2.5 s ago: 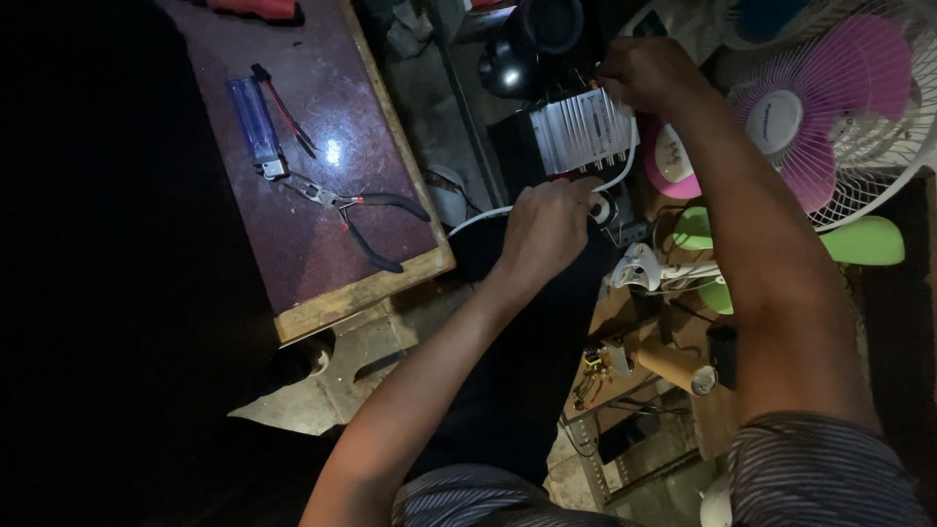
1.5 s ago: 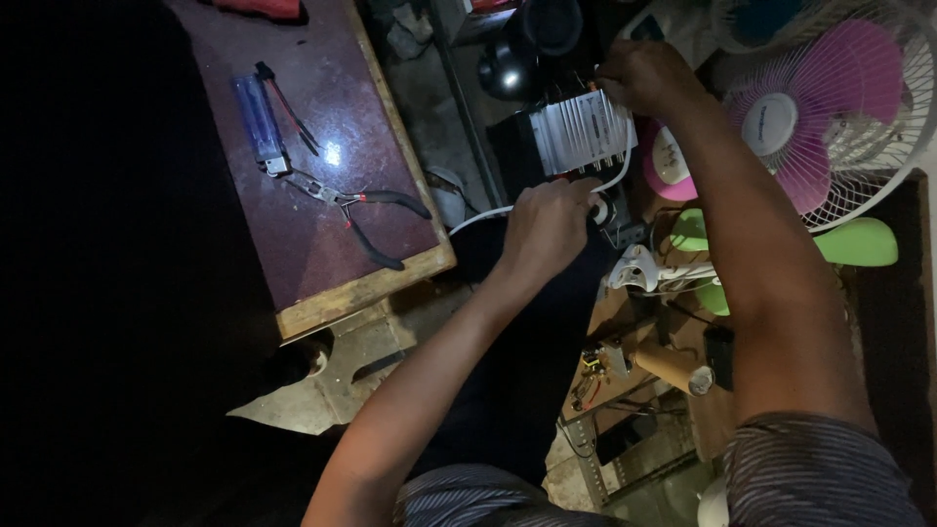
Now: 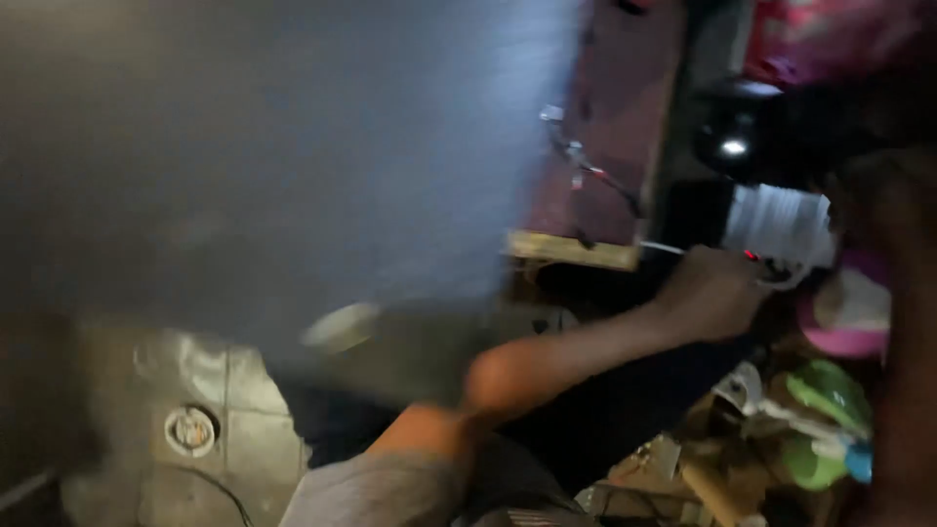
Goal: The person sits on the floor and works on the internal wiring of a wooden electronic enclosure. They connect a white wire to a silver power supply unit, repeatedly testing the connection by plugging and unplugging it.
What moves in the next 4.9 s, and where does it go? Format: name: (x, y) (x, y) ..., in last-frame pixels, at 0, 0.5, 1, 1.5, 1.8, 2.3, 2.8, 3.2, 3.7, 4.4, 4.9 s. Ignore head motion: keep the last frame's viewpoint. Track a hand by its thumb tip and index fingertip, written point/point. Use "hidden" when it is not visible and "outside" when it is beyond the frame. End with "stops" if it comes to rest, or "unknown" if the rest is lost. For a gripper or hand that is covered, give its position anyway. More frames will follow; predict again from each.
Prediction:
white wire: (776, 284) (776, 292) (802, 281) (721, 348) (598, 365) (561, 402) (589, 442) (615, 418) (573, 371) (535, 369) (570, 344)
left hand: (748, 294)/(751, 300) (757, 281)/(773, 269) (769, 304)/(755, 317) (688, 355)/(709, 353) (567, 374)/(583, 365) (524, 383)/(537, 376) (595, 420)/(612, 384) (612, 437)/(618, 414) (578, 396)/(586, 371) (582, 398)/(573, 398) (619, 366)/(612, 369)

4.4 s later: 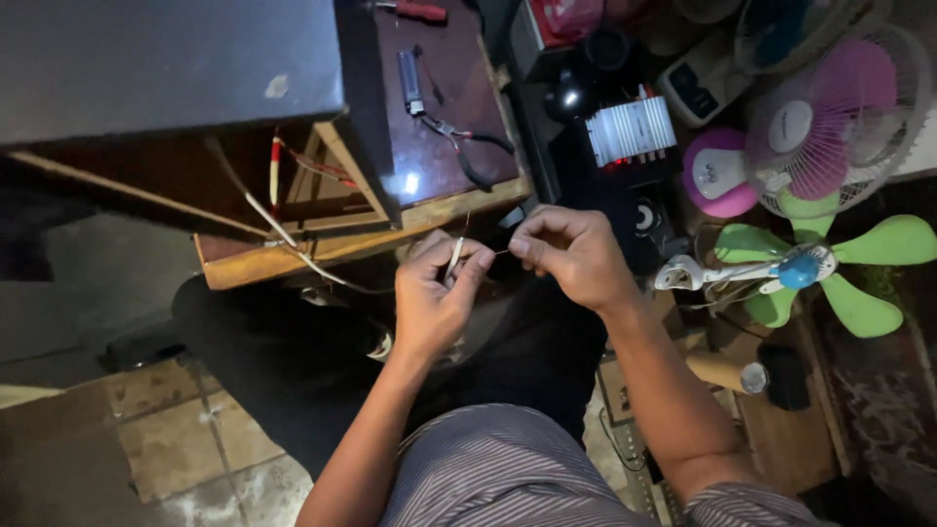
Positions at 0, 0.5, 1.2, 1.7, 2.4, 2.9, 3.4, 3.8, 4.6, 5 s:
white wire: (455, 256) (481, 242) (480, 233) (468, 239) (452, 239) (415, 259) (367, 269) (381, 254) (375, 296) (345, 295)
short red and black wire piece: (430, 76) (430, 76) (430, 76) (430, 76) (430, 76) hidden hidden hidden hidden (492, 134)
left hand: (490, 251)/(488, 258) (514, 231)/(513, 237) (512, 221)/(511, 227) (499, 229)/(498, 233) (481, 225)/(482, 230) (445, 253)/(445, 255) (389, 261)/(382, 257) (402, 254)/(394, 244) (404, 285)/(407, 284) (366, 280)/(375, 281)
right hand: (512, 242)/(515, 250) (534, 223)/(530, 236) (526, 219)/(525, 237) (516, 219)/(520, 246) (489, 230)/(486, 219) (461, 252)/(453, 241) (429, 239)/(434, 251) (419, 232)/(427, 240) (446, 85)/(454, 89) (495, 185)/(504, 196)

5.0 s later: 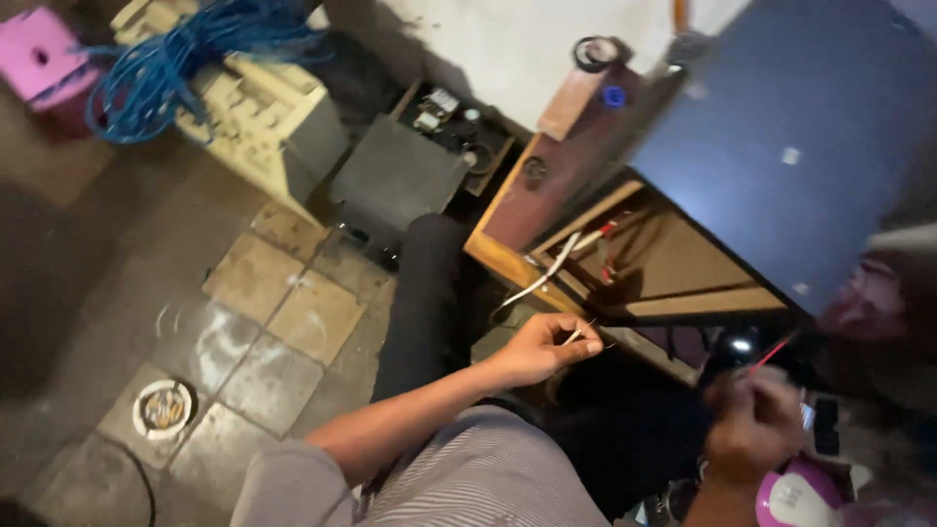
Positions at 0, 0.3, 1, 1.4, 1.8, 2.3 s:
white wire: (571, 337) (547, 269) (529, 281) (518, 287) (556, 352) (580, 348)
short red and black wire piece: (772, 353) (454, 259) (407, 159) stops
left hand: (599, 344)/(596, 348) (529, 325)/(525, 324) (494, 328)/(495, 325) (493, 323)/(502, 321) (585, 374)/(584, 371) (605, 364)/(603, 359)
right hand: (739, 377)/(740, 389) (471, 290)/(470, 297) (404, 176)/(414, 180) (436, 274)/(437, 277) (583, 375)/(590, 363) (624, 352)/(612, 361)

